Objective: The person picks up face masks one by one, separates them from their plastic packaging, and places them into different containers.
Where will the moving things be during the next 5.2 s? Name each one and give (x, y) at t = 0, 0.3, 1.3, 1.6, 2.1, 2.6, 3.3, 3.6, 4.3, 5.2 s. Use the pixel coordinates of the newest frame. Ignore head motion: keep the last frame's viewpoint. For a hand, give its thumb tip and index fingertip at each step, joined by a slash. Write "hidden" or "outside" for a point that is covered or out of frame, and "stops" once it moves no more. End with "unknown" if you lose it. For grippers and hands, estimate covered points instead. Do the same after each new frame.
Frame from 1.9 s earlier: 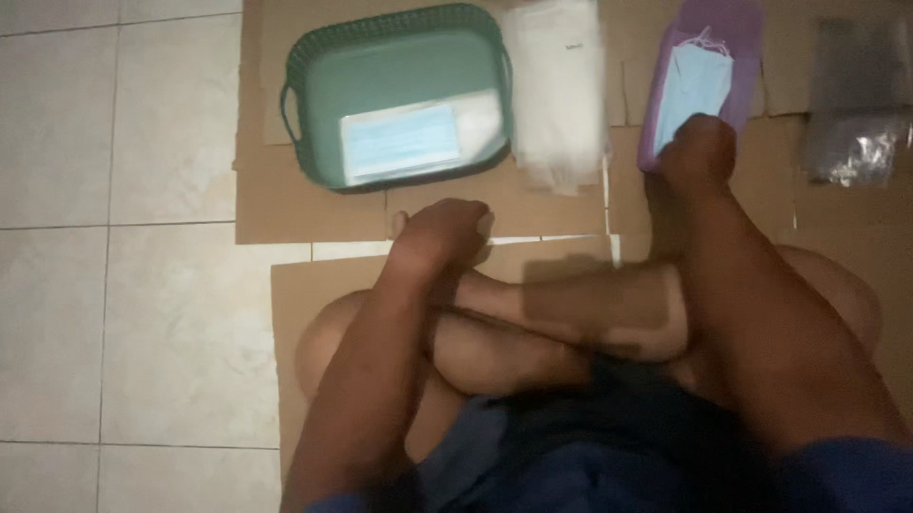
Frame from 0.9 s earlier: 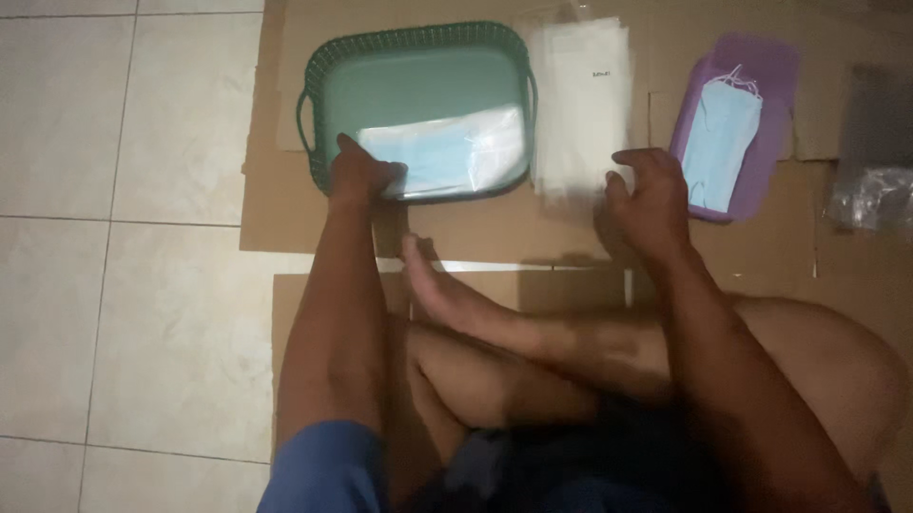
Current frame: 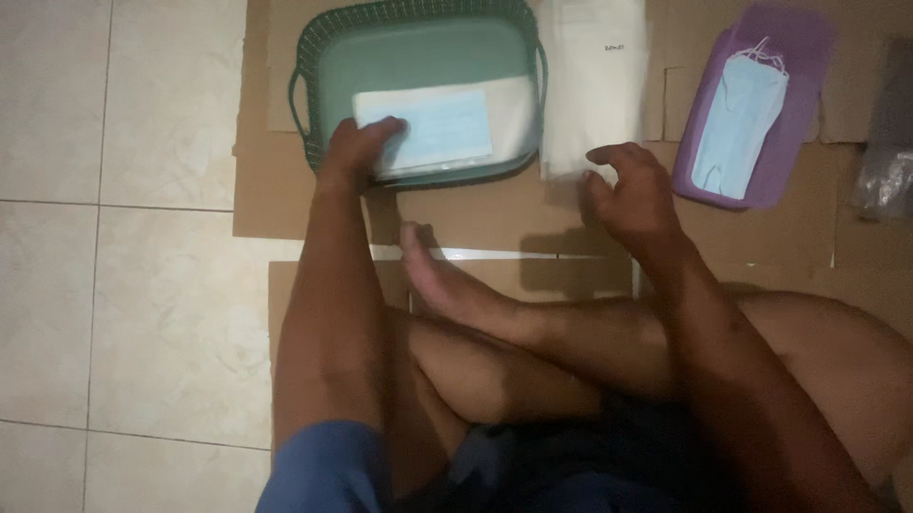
stack of plastic-wrapped face masks: (442, 128) (417, 90) (435, 49) (437, 51) (430, 67) stops
blue face mask with white ear loops: (739, 127) (739, 127) (739, 127) (739, 127) (739, 127) (739, 127) (739, 133) (738, 142) (708, 361) (658, 206)
left hand: (405, 125)/(357, 125) (367, 102)/(349, 102) (411, 87)/(425, 71) (422, 92)/(434, 63) (471, 88)/(471, 38) (525, 285)/(542, 250) (522, 278)/(532, 242) (523, 271)/(530, 237) (610, 232)/(591, 189) (593, 221)/(530, 138)
right hand: (592, 175)/(589, 158) (590, 180)/(585, 163) (581, 172)/(573, 160) (585, 171)/(578, 155) (710, 152)/(725, 155) (726, 143)/(722, 150) (707, 179)/(709, 173) (758, 146)/(761, 139) (550, 359)/(517, 314) (637, 170)/(633, 163)

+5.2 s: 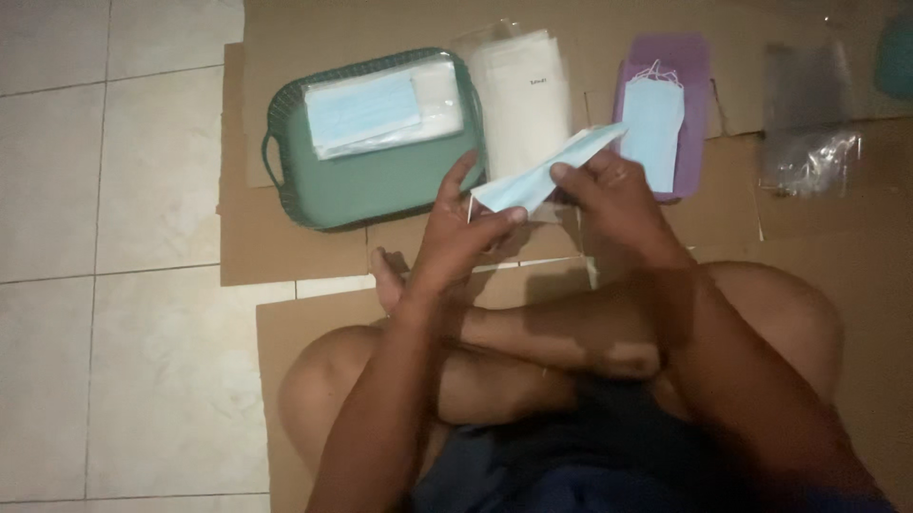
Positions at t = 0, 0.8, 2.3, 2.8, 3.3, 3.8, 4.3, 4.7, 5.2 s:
blue face mask with white ear loops: (542, 177) (548, 177) (532, 244) (530, 252) (528, 240) (530, 162) (486, 142) (495, 151) (482, 160)
left hand: (524, 213)/(468, 157) (486, 201)/(457, 159) (517, 204)/(511, 193) (509, 196)/(505, 193) (521, 209)/(497, 189) (520, 226)/(495, 185) (519, 205)/(482, 182) (517, 201)/(498, 190) (520, 207)/(495, 181)
right hand: (556, 168)/(557, 165) (562, 169)/(557, 157) (538, 196)/(539, 189) (531, 201)/(535, 190) (536, 191)/(543, 190) (527, 212)/(539, 216) (545, 205)/(536, 208) (532, 196)/(532, 195) (578, 166)/(566, 175)

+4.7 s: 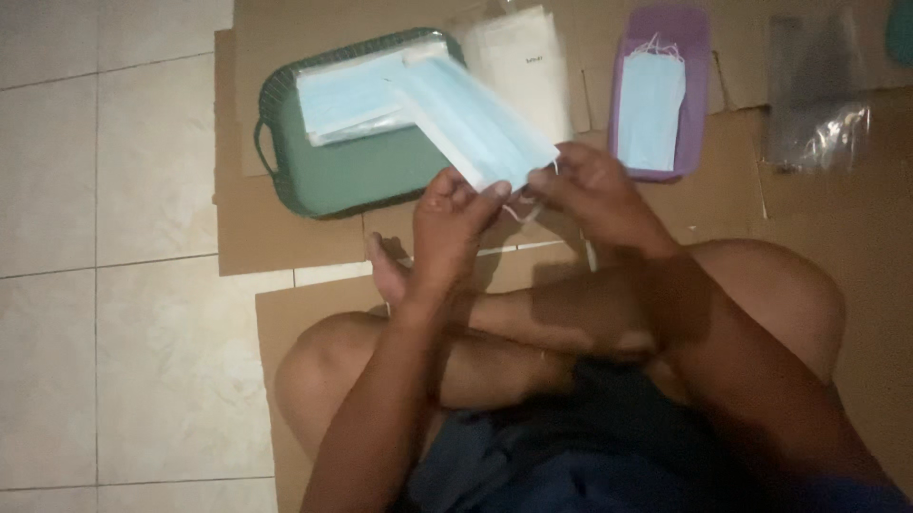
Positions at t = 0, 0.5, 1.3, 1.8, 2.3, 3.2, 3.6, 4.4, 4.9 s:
blue face mask with white ear loops: (474, 125) (462, 136) (478, 131) (530, 205) (510, 233) (527, 242) (513, 229) (510, 124) (536, 147)
left hand: (508, 181)/(489, 170) (511, 187)/(486, 161) (520, 197)/(493, 155) (526, 216)/(522, 213) (500, 208)/(499, 240) (492, 230)/(507, 230) (485, 216)/(501, 210) (447, 169)/(458, 159) (525, 209)/(465, 134)
right hand: (523, 175)/(524, 175) (569, 142)/(558, 152) (545, 154)/(540, 162) (516, 193)/(512, 178) (507, 217)/(506, 164) (552, 206)/(547, 204) (531, 224)/(536, 187) (549, 147)/(539, 157) (542, 136)/(564, 154)

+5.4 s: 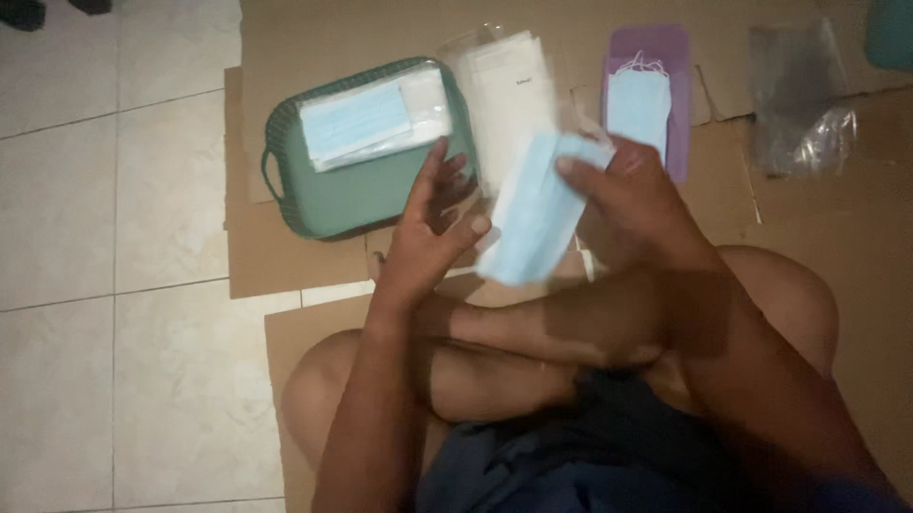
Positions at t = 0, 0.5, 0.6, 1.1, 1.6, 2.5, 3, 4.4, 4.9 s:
blue face mask with white ear loops: (544, 207) (518, 246) (515, 245) (515, 246) (506, 217) (496, 158) (509, 190) (520, 217) (522, 240)
left hand: (493, 220)/(436, 139) (498, 200)/(495, 193) (494, 198)/(493, 194) (493, 198)/(495, 199) (458, 189)/(362, 145) (467, 192)/(471, 183) (490, 218)/(488, 178) (526, 252)/(490, 182) (491, 200)/(490, 191)
right hand: (550, 162)/(557, 165) (512, 192)/(510, 201) (504, 191)/(498, 197) (522, 180)/(517, 199) (523, 200)/(521, 206) (480, 241)/(485, 222) (517, 182)/(525, 198) (527, 169)/(530, 189) (521, 187)/(517, 197)

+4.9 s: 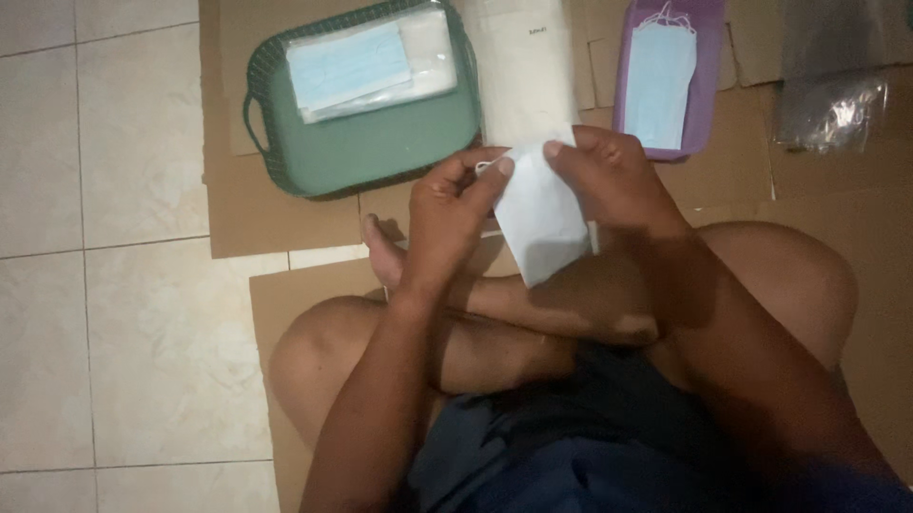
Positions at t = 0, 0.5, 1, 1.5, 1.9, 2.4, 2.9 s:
blue face mask with white ear loops: (539, 211) (513, 131) (506, 129) (519, 205) (539, 213) (527, 200) (528, 202)
left hand: (508, 164)/(506, 155) (549, 185)/(509, 144) (478, 193)/(486, 115) (499, 171)/(494, 150) (498, 174)/(494, 136) (482, 178)/(507, 203) (492, 167)/(470, 126)
right hand: (543, 152)/(536, 163) (549, 149)/(545, 170) (569, 149)/(547, 142) (568, 162)/(569, 140) (553, 174)/(558, 107) (564, 144)/(539, 142) (531, 182)/(534, 171)

